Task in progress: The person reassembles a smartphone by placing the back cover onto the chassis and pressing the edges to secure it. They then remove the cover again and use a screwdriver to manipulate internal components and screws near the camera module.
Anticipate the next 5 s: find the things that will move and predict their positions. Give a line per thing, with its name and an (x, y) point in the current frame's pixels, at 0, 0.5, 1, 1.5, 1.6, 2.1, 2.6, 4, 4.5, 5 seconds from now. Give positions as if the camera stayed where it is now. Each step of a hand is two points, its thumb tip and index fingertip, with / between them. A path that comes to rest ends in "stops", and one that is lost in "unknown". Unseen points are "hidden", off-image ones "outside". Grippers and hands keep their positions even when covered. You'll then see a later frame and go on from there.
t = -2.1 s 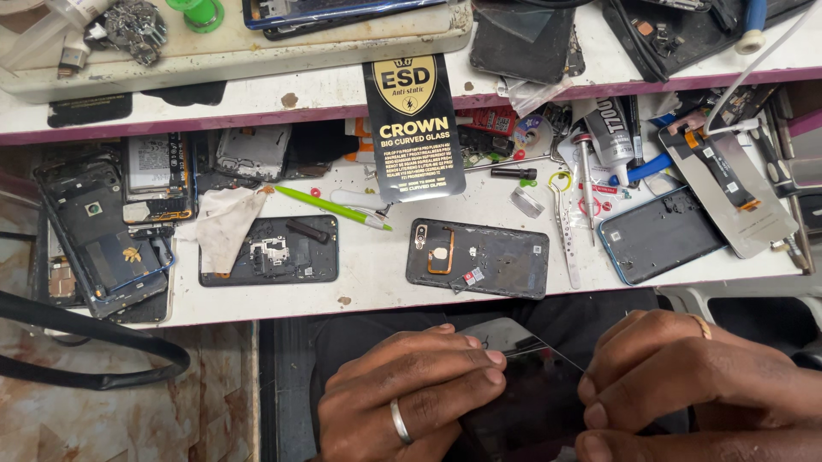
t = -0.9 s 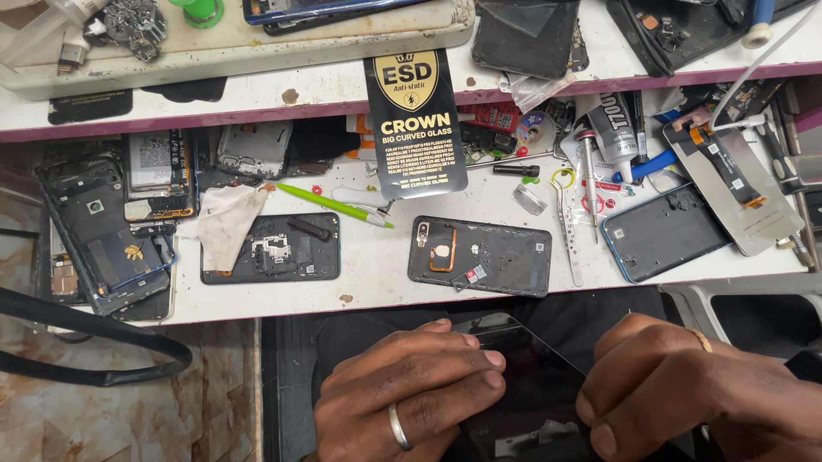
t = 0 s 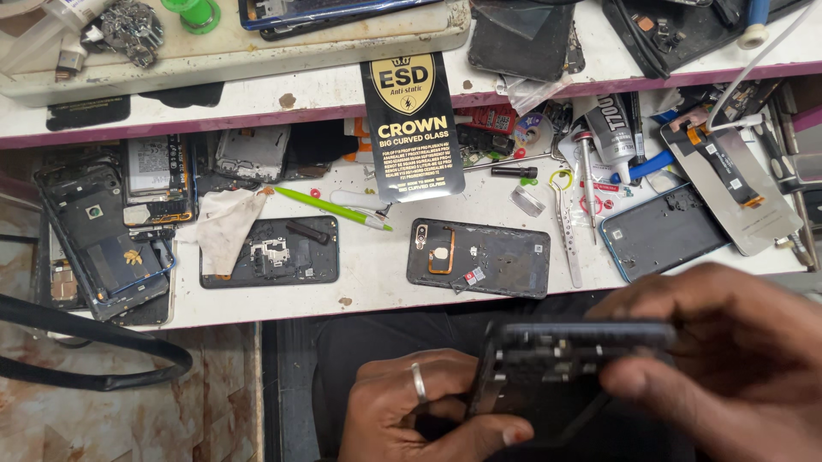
black smartphone chassis: (565, 404) (529, 395) (523, 394) (512, 358) (511, 359) (508, 371) (448, 350) (388, 385) (383, 392) (384, 391)
left hand: (519, 428)/(500, 397) (515, 401)/(520, 372) (511, 400)/(517, 370) (494, 362)/(503, 331) (494, 359)/(504, 329) (480, 314)/(507, 305) (413, 290)/(478, 286) (337, 310)/(420, 326) (327, 317)/(412, 331) (328, 319)/(414, 331)
right hand: (619, 369)/(628, 332) (580, 326)/(572, 301) (570, 344)/(565, 301) (549, 379)/(528, 335) (552, 379)/(535, 342) (543, 383)/(522, 379) (523, 330)/(525, 342) (491, 265)/(476, 250) (494, 237)/(484, 234) (481, 255)/(465, 240)

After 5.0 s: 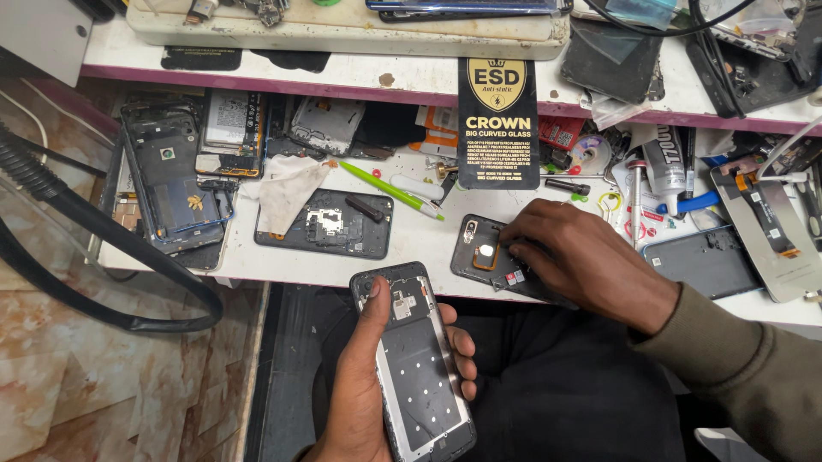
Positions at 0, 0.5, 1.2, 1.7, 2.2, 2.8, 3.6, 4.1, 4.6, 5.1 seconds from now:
SIM tray with red card: (510, 278) (510, 278) (504, 286) (503, 286) (539, 215) stops
right hand: (520, 255)/(507, 239) (519, 254)/(498, 230) (518, 290)/(507, 269) (521, 291)/(515, 278) (546, 220)/(553, 215) (548, 224)/(552, 212) (554, 262)/(535, 242) (552, 318)/(558, 238) (550, 270)/(534, 238) (544, 270)/(510, 243)

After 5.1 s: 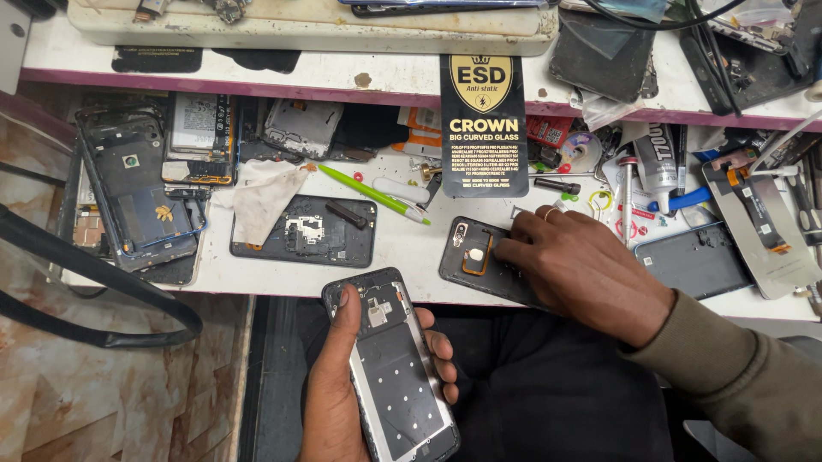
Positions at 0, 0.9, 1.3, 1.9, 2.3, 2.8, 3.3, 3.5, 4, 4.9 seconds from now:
black smartphone chassis: (390, 368) (387, 369) (408, 370) (426, 382) (421, 390) (425, 395) (398, 379) (391, 367) (393, 367) (393, 360)
black back cover with orange flex cable: (498, 263) (498, 263) (498, 263) (498, 263) (498, 263) (498, 263) (498, 263) (498, 263) (503, 266) (549, 241)
tiny metal bracket: hidden hidden (515, 289) (504, 330) (500, 320) (496, 327) hidden hidden hidden hidden
left hand: (339, 291)/(423, 318) (336, 290)/(421, 317) (369, 314)/(452, 318) (352, 314)/(478, 328) (361, 350)/(465, 317) (375, 358)/(459, 330) (316, 339)/(415, 300) (313, 327)/(413, 295) (320, 321)/(406, 284) (320, 312)/(430, 294)
right hand: (529, 271)/(494, 245) (544, 229)/(537, 219) (528, 289)/(518, 284) (528, 338)/(508, 321) (515, 333)/(522, 307) (506, 340)/(493, 307) (539, 266)/(536, 258) (561, 309)/(555, 285) (557, 337)/(537, 300) (577, 305)/(572, 280)

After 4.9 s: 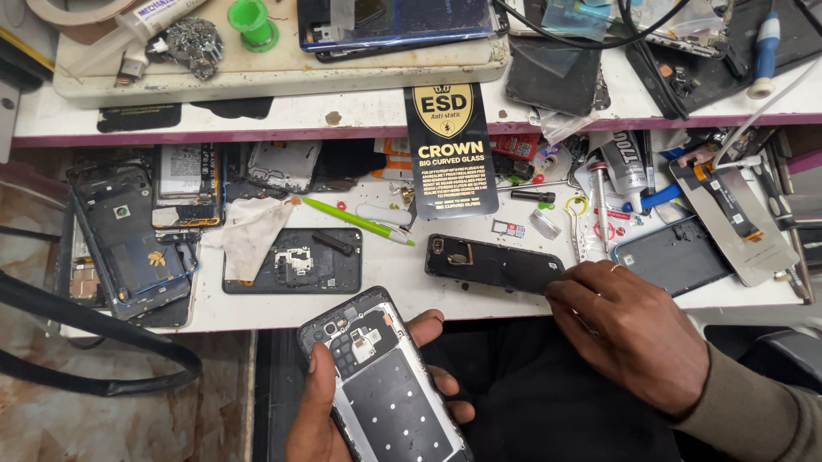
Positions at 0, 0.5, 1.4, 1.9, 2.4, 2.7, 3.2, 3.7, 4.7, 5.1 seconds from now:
black smartphone chassis: (384, 389) (382, 386) (381, 385) (382, 386) (377, 385) (376, 391) (434, 393) (466, 383) (471, 370) (532, 410)
black back cover with orange flex cable: (496, 266) (495, 263) (491, 255) (490, 261) (486, 299) (488, 349) (484, 358) (516, 361) (503, 371) (583, 427)
left hand: (307, 348)/(417, 319) (307, 348)/(420, 323) (305, 345)/(418, 323) (305, 349)/(402, 320) (289, 335)/(388, 303) (283, 340)/(369, 295) (353, 349)/(469, 321) (369, 337)/(463, 306) (531, 383)/(506, 323) outside/(577, 367)
right hand: (562, 315)/(553, 291) (567, 310)/(558, 283) (573, 290)/(566, 270) (568, 288)/(560, 269) (584, 294)/(588, 285) (594, 345)/(594, 328) (534, 409)/(507, 384) (561, 393)/(554, 382) (558, 388)/(544, 371) (621, 360)/(580, 285)

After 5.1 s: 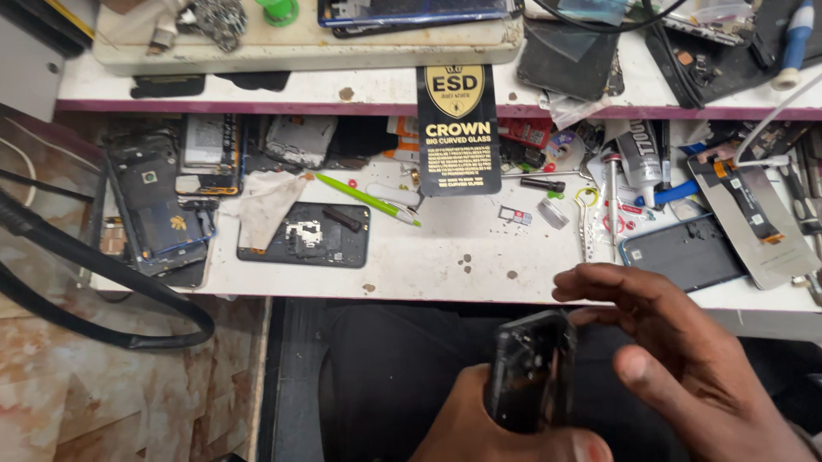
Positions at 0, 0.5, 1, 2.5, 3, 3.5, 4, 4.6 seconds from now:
black smartphone chassis: (527, 391) (552, 448) (540, 458) (508, 447) (492, 413) (443, 392) (457, 397) (490, 442)
black back cover with orange flex cable: (565, 391) (603, 460) outside outside (531, 419) (491, 389) (494, 394) (550, 459)
left hand: (584, 444)/(578, 355) outside outside outside (538, 448)/(553, 409) (459, 385)/(523, 349) (505, 410)/(530, 366) outside
right hand: (621, 348)/(589, 274) (586, 369)/(564, 353) (559, 448)/(530, 439) (508, 435)/(495, 396) (589, 281)/(569, 278) (558, 382)/(541, 354) (596, 307)/(584, 296) (552, 380)/(535, 371)

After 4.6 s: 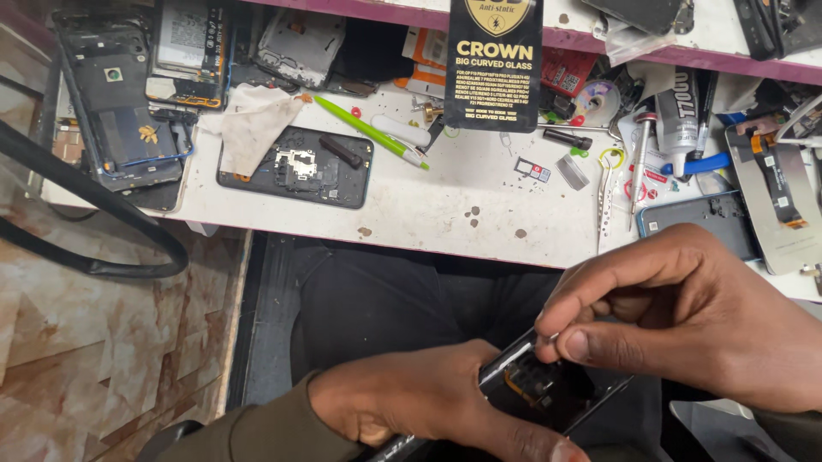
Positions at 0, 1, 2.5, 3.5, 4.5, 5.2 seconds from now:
black smartphone chassis: (507, 400) (457, 418) (452, 416) (463, 397) (467, 371) (463, 371)
black back cover with orange flex cable: (575, 424) (523, 431) (508, 433) (546, 421) (527, 402) (527, 401)
silver screwdriver with red cap: (640, 166) (640, 166) (640, 166) (640, 166) (664, 151) (671, 139)
left hand: outside/(557, 451) (552, 428)/(534, 434) (547, 414)/(532, 425) (542, 438)/(510, 446) (513, 426)/(472, 418) (512, 425)/(473, 417)
right hand: (575, 341)/(556, 329) (540, 370)/(515, 352) (536, 371)/(517, 340) (630, 192)/(622, 188) (644, 166)/(675, 153) (655, 163)/(691, 122)

